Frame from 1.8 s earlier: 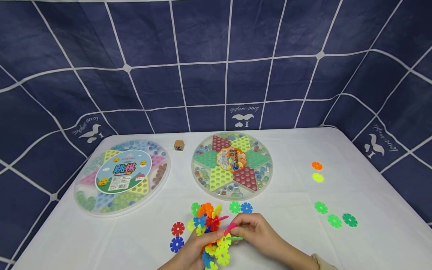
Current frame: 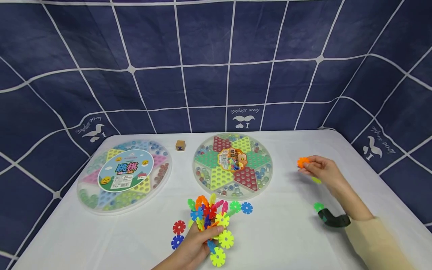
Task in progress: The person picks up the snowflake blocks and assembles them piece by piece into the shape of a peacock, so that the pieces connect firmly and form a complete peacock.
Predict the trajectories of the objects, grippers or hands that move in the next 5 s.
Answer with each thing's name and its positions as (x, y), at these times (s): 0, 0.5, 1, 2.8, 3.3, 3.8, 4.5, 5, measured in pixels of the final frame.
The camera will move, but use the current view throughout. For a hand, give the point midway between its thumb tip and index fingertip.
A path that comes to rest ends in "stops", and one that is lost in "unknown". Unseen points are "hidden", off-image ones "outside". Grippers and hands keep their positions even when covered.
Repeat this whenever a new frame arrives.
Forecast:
pink snowflake block: (223, 207) (228, 212) (231, 217) (223, 202) (221, 197) (220, 198) (220, 200) (221, 203)
orange snowflake block: (304, 163) (239, 233) (241, 236) (235, 215) (232, 209) (230, 211) (230, 213) (231, 216)
light green snowflake block: (319, 207) (319, 207) (319, 207) (319, 207) (321, 201) (248, 217) (237, 225) (236, 230)
left hand: (218, 220) (219, 221) (222, 224) (222, 228) (219, 224) (218, 224) (218, 224) (221, 228)
right hand: (301, 169) (239, 239) (236, 240) (304, 203) (317, 206) (248, 221) (234, 232) (234, 235)

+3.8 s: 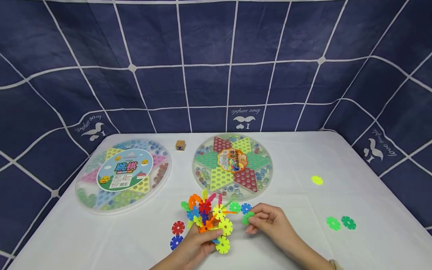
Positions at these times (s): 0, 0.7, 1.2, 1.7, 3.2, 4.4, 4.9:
pink snowflake block: (220, 199) (219, 201) (220, 203) (217, 200) (222, 202) (219, 202) (208, 194)
orange snowflake block: (230, 212) (230, 215) (231, 217) (228, 214) (232, 218) (232, 215) (220, 202)
light green snowflake block: (248, 218) (237, 227) (236, 232) (234, 227) (235, 232) (238, 233) (231, 217)
light green snowflake block: (333, 224) (333, 224) (333, 224) (334, 224) (252, 220) (232, 223) (224, 208)
left hand: (218, 225) (217, 225) (221, 229) (218, 225) (221, 228) (224, 232) (217, 221)
right hand: (248, 222) (234, 233) (233, 236) (326, 217) (258, 222) (258, 221) (349, 226)

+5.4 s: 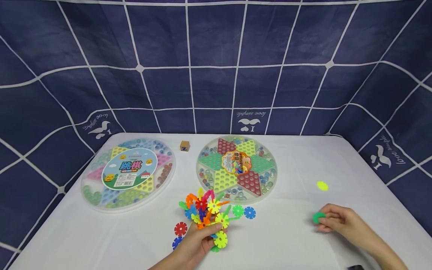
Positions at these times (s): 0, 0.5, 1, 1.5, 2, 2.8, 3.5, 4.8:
multicolored snowflake block assembly: (208, 215) (211, 217) (213, 220) (214, 221) (213, 218) (213, 216) (213, 211) (213, 217)
pink snowflake block: (211, 195) (216, 198) (220, 202) (221, 204) (218, 198) (217, 194) hidden hidden
orange snowflake block: (223, 203) (228, 207) (231, 214) (232, 216) (229, 209) (230, 204) (229, 197) (233, 209)
light green snowflake block: (233, 219) (238, 223) (239, 229) (239, 232) (238, 225) (239, 219) hidden hidden
dark green snowflake block: (304, 233) (238, 237) (239, 239) (237, 239) (236, 234) (235, 229) (237, 220) (237, 229)
yellow snowflake block: (323, 186) (323, 186) (323, 186) (323, 186) (323, 186) (318, 186) (239, 246) (236, 246)
left hand: (217, 220) (222, 223) (226, 230) (224, 230) (224, 225) (220, 224) (222, 227) (224, 228)

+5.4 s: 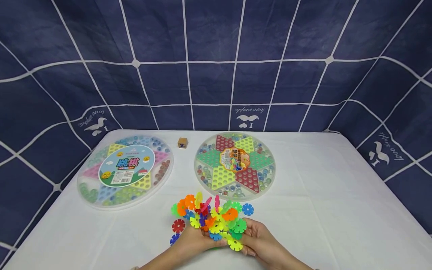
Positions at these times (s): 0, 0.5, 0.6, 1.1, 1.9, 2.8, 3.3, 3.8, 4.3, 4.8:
multicolored snowflake block assembly: (211, 219) (201, 207) (200, 206) (198, 204) (201, 205) (203, 212) (204, 216) (207, 218) (209, 220) (212, 220)
orange snowflake block: (230, 214) (215, 193) (214, 192) (211, 190) (215, 190) (221, 198) (225, 204) (227, 209) (228, 212) hidden
dark green snowflake block: (236, 233) (227, 212) (227, 211) (224, 208) (226, 209) hidden hidden hidden hidden hidden
yellow snowflake block: (235, 244) (228, 228) (228, 227) (225, 223) (227, 224) (230, 230) (228, 231) (228, 239) (231, 244) (234, 250)
light blue snowflake block: (248, 209) (248, 209) (248, 209) (245, 216) (240, 222) (237, 225) (235, 229) (232, 238) (232, 240) (236, 241)
left hand: (222, 227) (215, 218) (213, 217) (213, 218) (215, 218) (217, 217) (219, 222) (220, 226) (221, 229) (225, 236)
right hand: (229, 236) (248, 210) (250, 210) (245, 220) (238, 221) (235, 223) (236, 225) (232, 236) (231, 242) (235, 242)

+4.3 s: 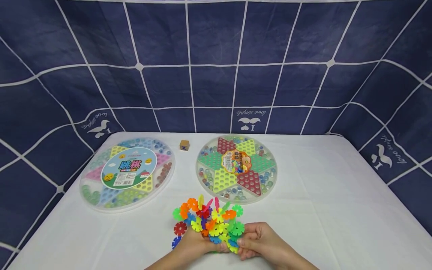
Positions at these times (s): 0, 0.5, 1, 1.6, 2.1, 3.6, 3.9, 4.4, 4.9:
multicolored snowflake block assembly: (211, 222) (214, 222) (214, 223) (221, 225) (236, 213) hidden (316, 174) stops
yellow snowflake block: (232, 247) (236, 252) (234, 252) (239, 258) (247, 244) hidden hidden hidden hidden
light blue snowflake block: (234, 243) (238, 244) (234, 243) (243, 250) (253, 239) hidden hidden hidden hidden
yellow snowflake block: hidden hidden hidden (195, 226) (195, 226) (195, 226) (195, 226) (194, 222) (213, 222)
orange snowflake block: hidden hidden hidden hidden hidden (217, 223) (217, 223) (220, 224) (229, 225)
left hand: (222, 232) (227, 239) (225, 237) (231, 246) (226, 235) (184, 221) (184, 232) (192, 227) (211, 224)
right hand: (232, 244) (236, 245) (234, 246) (232, 226) (248, 211) unknown

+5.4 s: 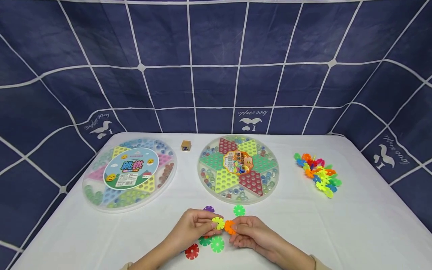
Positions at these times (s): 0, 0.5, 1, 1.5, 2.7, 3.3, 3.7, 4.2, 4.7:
yellow snowflake block: (219, 223) (220, 224) (224, 234) (227, 242) (242, 251) (234, 236) (235, 244) (237, 244) (236, 248)
orange snowflake block: (230, 227) (230, 228) (232, 234) (234, 235) (236, 239) (238, 225) (235, 232) (237, 231) (235, 235)
purple snowflake block: (209, 209) (209, 209) (209, 209) (212, 214) (234, 246) (226, 222) (228, 229) (229, 228) (227, 239)
left hand: (217, 227) (219, 227) (207, 215) (207, 220) (228, 248) (223, 228) (226, 236) (207, 230) (209, 228)

